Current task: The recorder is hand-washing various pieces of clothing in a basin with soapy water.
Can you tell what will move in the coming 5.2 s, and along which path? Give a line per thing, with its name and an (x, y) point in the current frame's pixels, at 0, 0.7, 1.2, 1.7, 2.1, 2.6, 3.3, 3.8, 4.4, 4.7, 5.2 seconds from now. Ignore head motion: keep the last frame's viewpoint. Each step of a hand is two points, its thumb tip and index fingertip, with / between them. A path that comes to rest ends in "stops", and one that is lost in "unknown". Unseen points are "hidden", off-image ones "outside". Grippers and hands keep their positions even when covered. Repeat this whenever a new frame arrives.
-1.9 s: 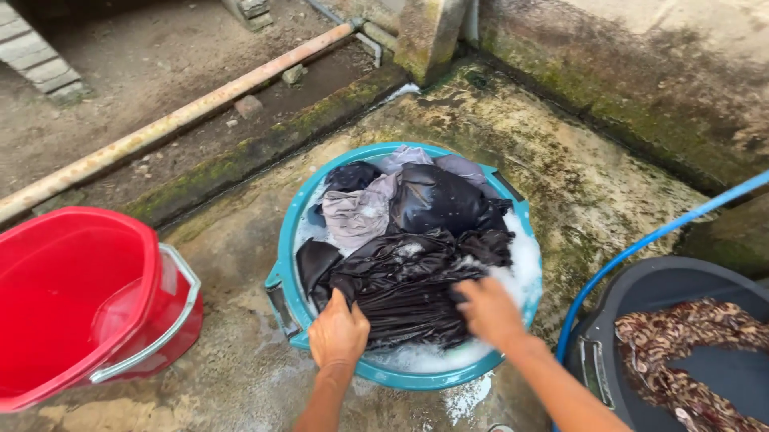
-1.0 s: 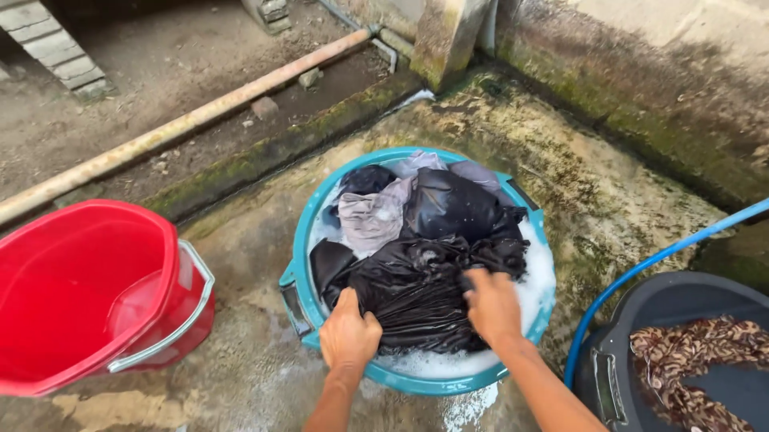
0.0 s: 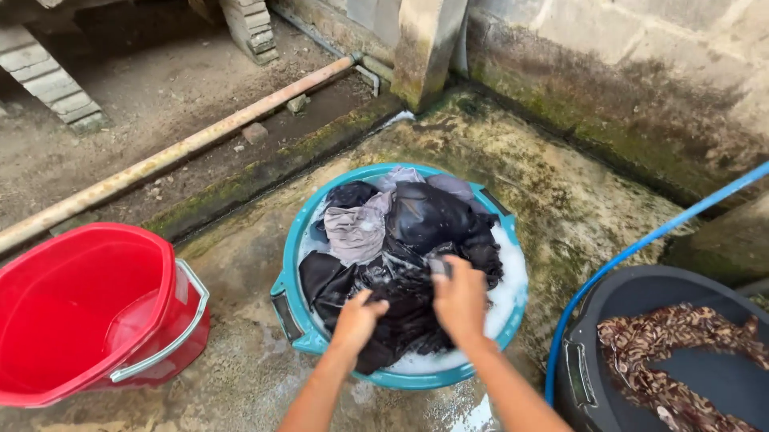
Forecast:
black garment: (402, 306) (404, 329) (406, 323) (406, 320) (401, 313) (413, 313) (423, 294) (401, 296) (390, 279) (379, 268) (392, 279)
small scrub brush: (440, 268) (417, 301) (450, 276) (457, 276) (450, 280) (462, 274) (384, 330) (420, 315) (447, 308) (473, 291) (433, 255)
left hand: (385, 305)/(385, 297) (376, 343)/(360, 344) (366, 340)/(362, 322) (357, 320)/(339, 302) (351, 316)/(333, 303) (376, 338)/(361, 317) (335, 324)/(337, 299) (319, 303)/(321, 279) (321, 261)/(333, 235) (360, 220)/(353, 187) (385, 228)/(367, 202)
right hand: (436, 279)/(441, 263) (420, 296)/(419, 296) (444, 290)/(433, 276) (445, 286)/(452, 284) (457, 277)/(454, 275) (462, 283)/(463, 266) (402, 343)/(385, 320) (435, 327)/(419, 301) (450, 320)/(446, 292) (474, 285)/(462, 274) (432, 249)/(424, 227)

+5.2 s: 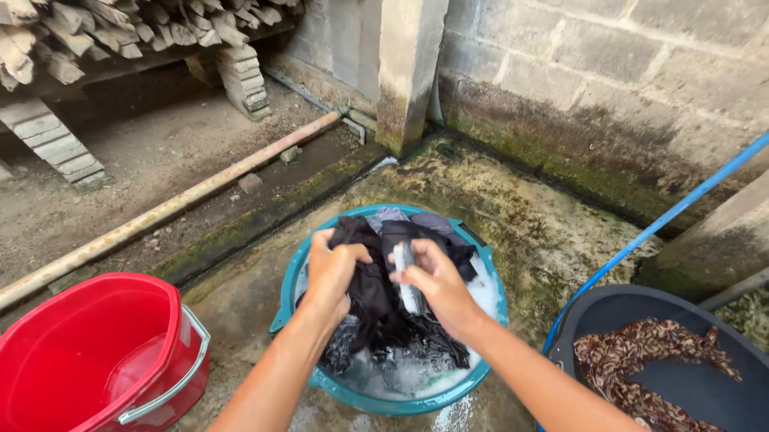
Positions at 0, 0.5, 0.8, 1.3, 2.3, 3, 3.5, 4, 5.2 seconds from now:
black garment: (375, 300) (391, 303) (385, 297) (386, 298) (492, 136) (396, 306) (380, 320) (358, 346) (371, 329)
small scrub brush: (408, 276) (421, 299) (427, 301) (475, 270) outside (400, 374) (389, 404) (408, 336) (401, 338)
left hand: (366, 255)/(350, 234) (386, 279)/(405, 246) (375, 269)/(395, 228) (327, 304)/(328, 299) outside (330, 290)/(314, 265) (316, 328)/(334, 350) (304, 351)/(325, 347) (330, 352)/(323, 351)
right hand: (407, 270)/(400, 252) (410, 281)/(410, 246) (404, 290)/(398, 255) (455, 231)/(458, 227) outside (373, 349)/(379, 335) (359, 387)/(353, 363) (394, 355)/(398, 324) (402, 344)/(396, 331)

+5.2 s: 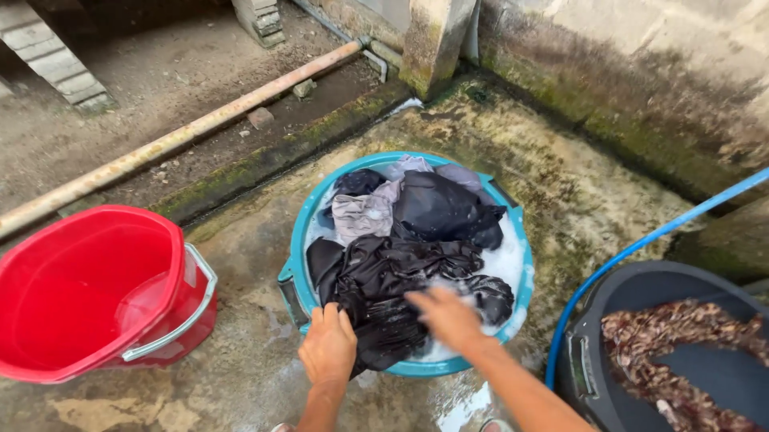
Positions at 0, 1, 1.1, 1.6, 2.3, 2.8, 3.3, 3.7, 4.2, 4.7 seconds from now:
black garment: (390, 294) (397, 299) (424, 286) (424, 286) (406, 308) (417, 311) (438, 291) (418, 303) (440, 285) (437, 289)
small scrub brush: (421, 306) (441, 277) (373, 291) (365, 287) (416, 258) (437, 264) (408, 275) (428, 264) (399, 307) (396, 333)
left hand: (345, 314)/(338, 312) (345, 313)/(338, 315) (347, 315)/(339, 316) (348, 312)/(340, 321) (366, 299)/(365, 312) (377, 315)/(364, 316) (371, 314)/(364, 319) stops
right hand: (422, 312)/(416, 298) (438, 286)/(441, 260) (392, 294)/(389, 270) (377, 294)/(364, 276) (418, 267)/(420, 240) (436, 271)/(435, 250) (414, 288)/(399, 270) (437, 273)/(428, 254) (413, 321)/(397, 299) (409, 346)/(389, 321)

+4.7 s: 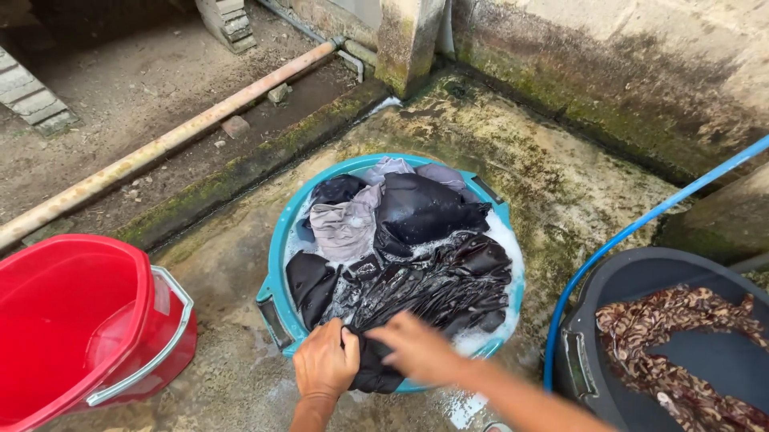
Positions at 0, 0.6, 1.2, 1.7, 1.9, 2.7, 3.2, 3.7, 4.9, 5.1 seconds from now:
black garment: (421, 298) (405, 304) (385, 309) (404, 310) (403, 304) (381, 327) (367, 325) (396, 301) (383, 317) (404, 320)
small scrub brush: (380, 348) (462, 279) (396, 300) (457, 310) (453, 311) (427, 301) (384, 312) (350, 320) (440, 267) (451, 270)
left hand: (346, 329)/(341, 338) (349, 322)/(341, 332) (292, 285)/(291, 296) (350, 310)/(339, 292) (375, 347)/(367, 329) (313, 384)/(324, 374) (320, 375)/(328, 362) (324, 370)/(331, 361) (322, 367)/(321, 364) (369, 324)/(364, 296)
right hand: (395, 361)/(371, 336) (475, 289)/(455, 274) (401, 320)/(389, 284) (460, 320)/(452, 291) (456, 323)/(450, 294) (427, 318)/(423, 289) (396, 326)/(385, 298) (361, 334)/(351, 312) (443, 278)/(439, 260) (448, 274)/(456, 253)

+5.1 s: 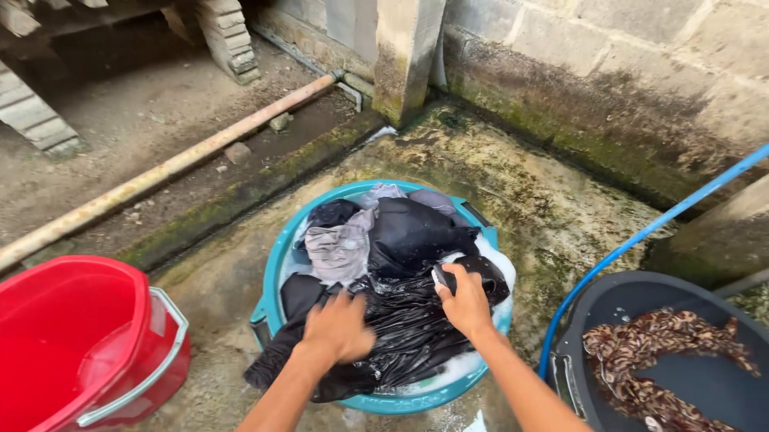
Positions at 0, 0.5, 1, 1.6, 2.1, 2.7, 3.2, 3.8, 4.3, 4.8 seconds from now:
black garment: (396, 330) (374, 335) (368, 335) (356, 335) (371, 340) (359, 346) (366, 345) (382, 337) (358, 335) (364, 338)
small scrub brush: (442, 282) (383, 304) (375, 311) (448, 294) (367, 307) (379, 317) (406, 315) (451, 306) (394, 310) (421, 294)
left hand: (363, 332)/(358, 306) (340, 360)/(356, 340) (319, 357)/(333, 344) (403, 362)/(386, 318) (354, 330)/(347, 327) (320, 346)/(314, 341) (313, 340)/(305, 335) (379, 326)/(376, 315) (314, 302)/(323, 303) (330, 319)/(329, 307)
right hand: (439, 286)/(447, 266) (383, 313)/(386, 290) (378, 325)/(374, 300) (444, 294)/(452, 276) (372, 313)/(376, 292) (366, 309)/(376, 313) (411, 325)/(397, 312) (448, 312)/(456, 291) (407, 326)/(391, 301) (415, 288)/(424, 290)

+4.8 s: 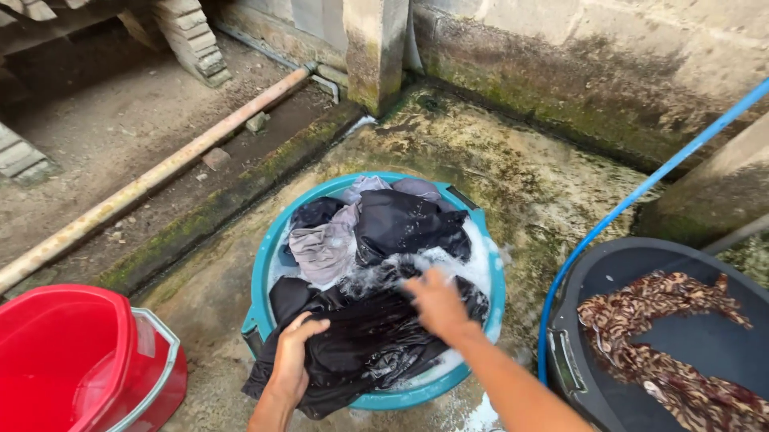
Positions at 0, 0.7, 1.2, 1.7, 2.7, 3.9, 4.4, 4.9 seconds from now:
black garment: (361, 338) (352, 322) (372, 310) (348, 322) (348, 310) (352, 317) (345, 317) (349, 308)
small scrub brush: (415, 288) (435, 336) (493, 231) (397, 293) (363, 336) (434, 267) (398, 284) (362, 324)
left hand: (323, 323)/(322, 311) (386, 367)/(373, 337) (376, 352)/(371, 332) (369, 381)/(353, 354) (353, 365)/(349, 345) (344, 355)/(339, 340) (352, 351)/(343, 344) (346, 356)/(339, 344)
right hand: (408, 283)/(417, 284) (435, 353)/(438, 331) (490, 221)/(483, 223) (387, 298)/(403, 274) (375, 320)/(362, 308) (433, 282)/(436, 262) (404, 295)/(398, 278) (398, 317)/(372, 302)

